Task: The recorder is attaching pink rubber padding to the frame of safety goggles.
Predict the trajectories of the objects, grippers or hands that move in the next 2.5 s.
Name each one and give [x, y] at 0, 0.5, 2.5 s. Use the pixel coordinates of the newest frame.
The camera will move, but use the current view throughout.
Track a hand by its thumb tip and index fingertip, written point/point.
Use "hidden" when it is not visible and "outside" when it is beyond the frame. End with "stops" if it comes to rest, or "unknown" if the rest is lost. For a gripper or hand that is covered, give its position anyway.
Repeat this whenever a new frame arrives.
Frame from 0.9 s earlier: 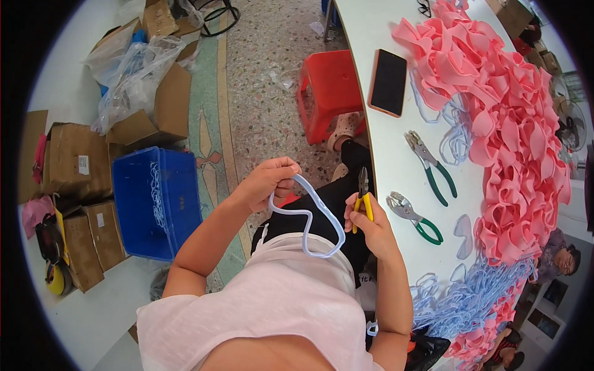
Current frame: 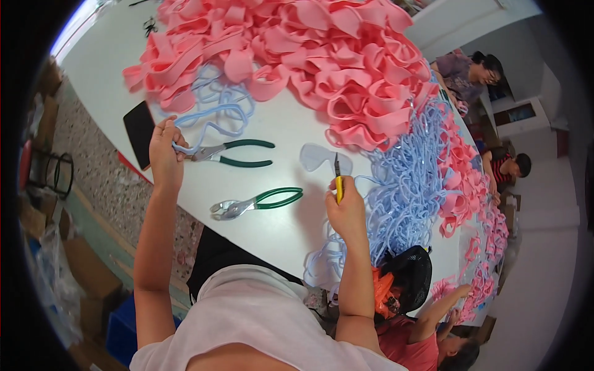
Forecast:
yellow-handled cutters: [338, 181] [372, 158] [227, 213]
light blue goggle frame: [208, 126] [209, 112] [209, 112]
left hand: [171, 120]/[177, 117] [200, 139]/[197, 121] [192, 233]/[191, 204]
right hand: [330, 192]/[336, 183] [367, 169]/[378, 162] [229, 225]/[222, 202]

